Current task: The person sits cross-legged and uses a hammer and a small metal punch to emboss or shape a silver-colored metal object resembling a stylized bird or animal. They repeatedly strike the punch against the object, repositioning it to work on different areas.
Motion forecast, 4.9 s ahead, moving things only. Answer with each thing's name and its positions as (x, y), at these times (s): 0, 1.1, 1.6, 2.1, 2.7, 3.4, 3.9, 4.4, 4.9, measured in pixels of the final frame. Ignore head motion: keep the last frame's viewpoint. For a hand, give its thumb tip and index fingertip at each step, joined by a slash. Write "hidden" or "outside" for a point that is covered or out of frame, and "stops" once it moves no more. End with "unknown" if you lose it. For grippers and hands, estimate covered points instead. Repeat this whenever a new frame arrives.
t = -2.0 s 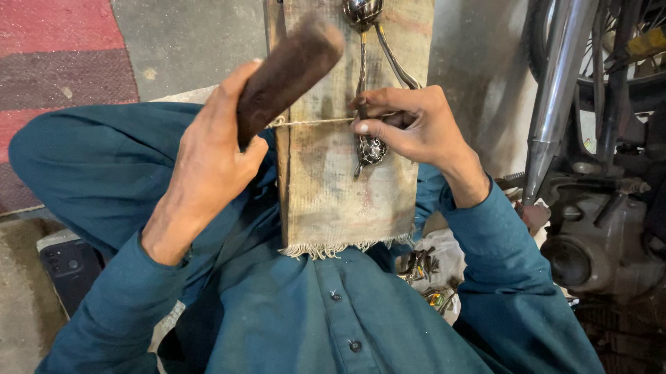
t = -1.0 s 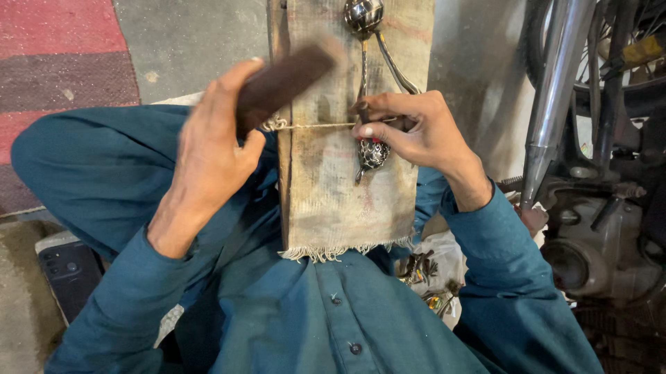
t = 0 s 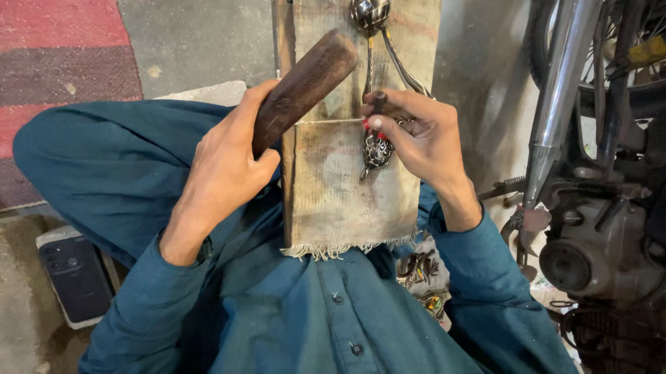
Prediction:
dark wooden mallet stick: (288, 102) (289, 129) (263, 147) (312, 226) (344, 230) (359, 236) (350, 217) (349, 223) (340, 220)
small metal punch: (377, 108) (367, 129) (436, 126) (407, 204) (413, 205) (418, 202) (418, 199) stops
left hand: (271, 148)/(269, 78) (264, 172)/(276, 104) (268, 196)/(245, 133) (331, 262)/(310, 238) (334, 260)/(329, 234) (340, 252)/(353, 238) (333, 243)/(348, 224) (329, 240)/(341, 218) (333, 237)/(334, 220)
right hand: (373, 122)/(371, 97) (365, 144)/(361, 122) (429, 134)/(424, 118) (406, 216)/(401, 194) (413, 215)/(409, 194) (418, 211)/(412, 192) (419, 209)/(414, 192) (419, 206)/(410, 191) (418, 206)/(408, 187)

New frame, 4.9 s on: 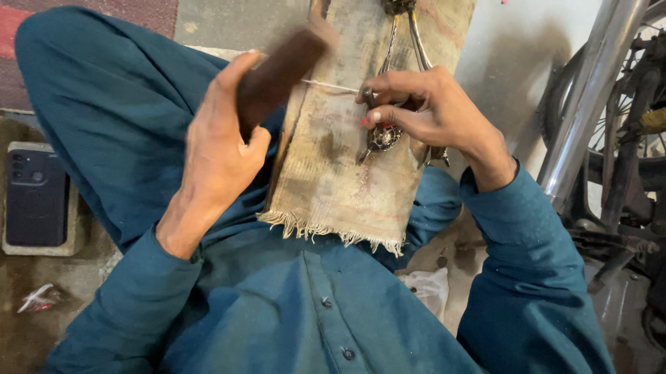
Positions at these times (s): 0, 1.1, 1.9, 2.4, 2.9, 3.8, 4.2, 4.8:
dark wooden mallet stick: (271, 85) (243, 65) (265, 98) (220, 68) (254, 103) (239, 99) (247, 96) (237, 90)
small metal punch: (370, 103) (344, 83) (342, 90) (412, 62) (356, 98) (334, 113) stops
left hand: (262, 124)/(256, 60) (250, 121)/(227, 42) (244, 135)/(244, 66) (225, 117)/(202, 46) (241, 148)/(234, 82) (224, 135)/(211, 80) (222, 131)/(219, 83) (216, 120)/(219, 69)
right hand: (373, 116)/(365, 88) (343, 95)/(347, 70) (347, 104)/(341, 78) (404, 67)/(406, 52) (349, 104)/(352, 86) (328, 121)/(335, 100) stops

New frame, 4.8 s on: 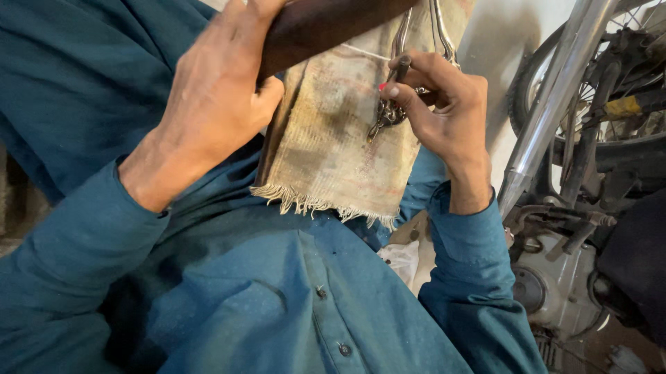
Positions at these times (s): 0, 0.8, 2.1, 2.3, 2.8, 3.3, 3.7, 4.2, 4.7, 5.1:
dark wooden mallet stick: (307, 29) outside (279, 60) (303, 79) (363, 158) (385, 182) (389, 180) (387, 171) (382, 174) (387, 160)
small metal punch: (396, 78) (403, 68) (423, 61) (436, 96) (433, 140) (439, 157) stops
left hand: (265, 68)/outside (271, 28)/outside (254, 85)/(292, 15) (282, 122)/(288, 48) (327, 176)/(348, 144) (345, 175)/(382, 166) (338, 179)/(388, 165) (341, 175)/(379, 158) (340, 169)/(377, 156) (332, 164)/(372, 152)
right hand: (388, 85)/(398, 61) (395, 79)/(400, 55) (414, 72)/(416, 52) (430, 106)/(434, 87) (421, 142)/(432, 133) (428, 156)/(439, 146) stops

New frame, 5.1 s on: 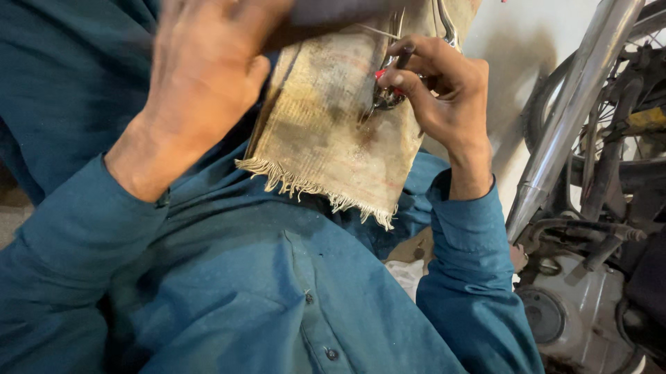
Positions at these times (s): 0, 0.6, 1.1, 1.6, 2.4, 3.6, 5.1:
dark wooden mallet stick: (307, 16) (292, 2) (280, 12) (299, 17) (221, 8) outside outside
small metal punch: (399, 63) (399, 45) (389, 45) (390, 48) (483, 66) outside outside
engraved silver animal figurine: (388, 96) (388, 96) (388, 96) (388, 96) (416, 67) (358, 40) (358, 40)
left hand: (243, 37)/outside (248, 43)/outside (259, 58)/outside (255, 52)/outside (383, 80)/(388, 34) outside outside
right hand: (389, 69)/(397, 49) (388, 54)/(393, 32) (382, 54)/(382, 30) (390, 64)/(389, 39) (479, 60)/(470, 66) outside outside

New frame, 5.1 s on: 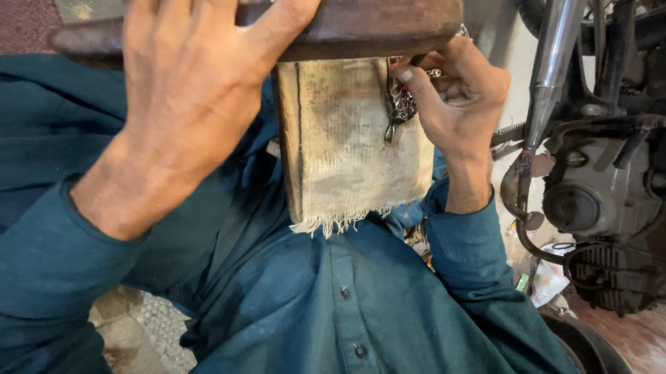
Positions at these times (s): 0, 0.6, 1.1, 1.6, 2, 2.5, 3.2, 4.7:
dark wooden mallet stick: (302, 35) (302, 15) outside outside outside outside outside (389, 177)
small metal punch: (414, 63) (415, 59) (419, 53) (431, 49) (453, 37) (449, 39) (504, 22) (495, 148)
engraved silver animal figurine: (403, 101) (403, 101) (403, 101) (403, 101) (403, 101) (403, 101) (403, 101) (459, 73)
left hand: (243, 50)/outside (231, 20)/outside (263, 24)/outside outside (317, 20)/outside outside (269, 44)/outside (452, 63)/(484, 31)
right hand: (406, 69)/(422, 33) (406, 63)/(417, 32) (407, 59)/(419, 33) (417, 63)/(430, 27) (438, 47)/(455, 17) (439, 52)/(453, 19) (499, 30)/(502, 12) (479, 144)/(471, 141)

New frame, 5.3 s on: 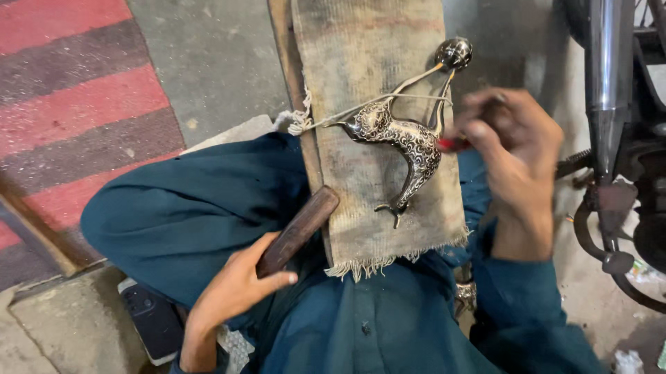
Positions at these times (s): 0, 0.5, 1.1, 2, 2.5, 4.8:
dark wooden mallet stick: (291, 239) (264, 184) (234, 83) (205, 75) (213, 68) (217, 37)
small metal punch: (481, 116) (400, 80) (368, 90) (353, 93) (350, 93) (351, 79)
left hand: (294, 271)/(288, 231) (289, 224)/(270, 201) (217, 137)/(206, 72) (192, 95)/(214, 31) (167, 95)/(201, 51) (197, 79)/(207, 8)
right hand: (466, 120)/(469, 99) (388, 94)/(394, 73) (358, 99)/(370, 80) (344, 99)/(359, 78) (340, 99)/(355, 80) (342, 88)/(351, 70)

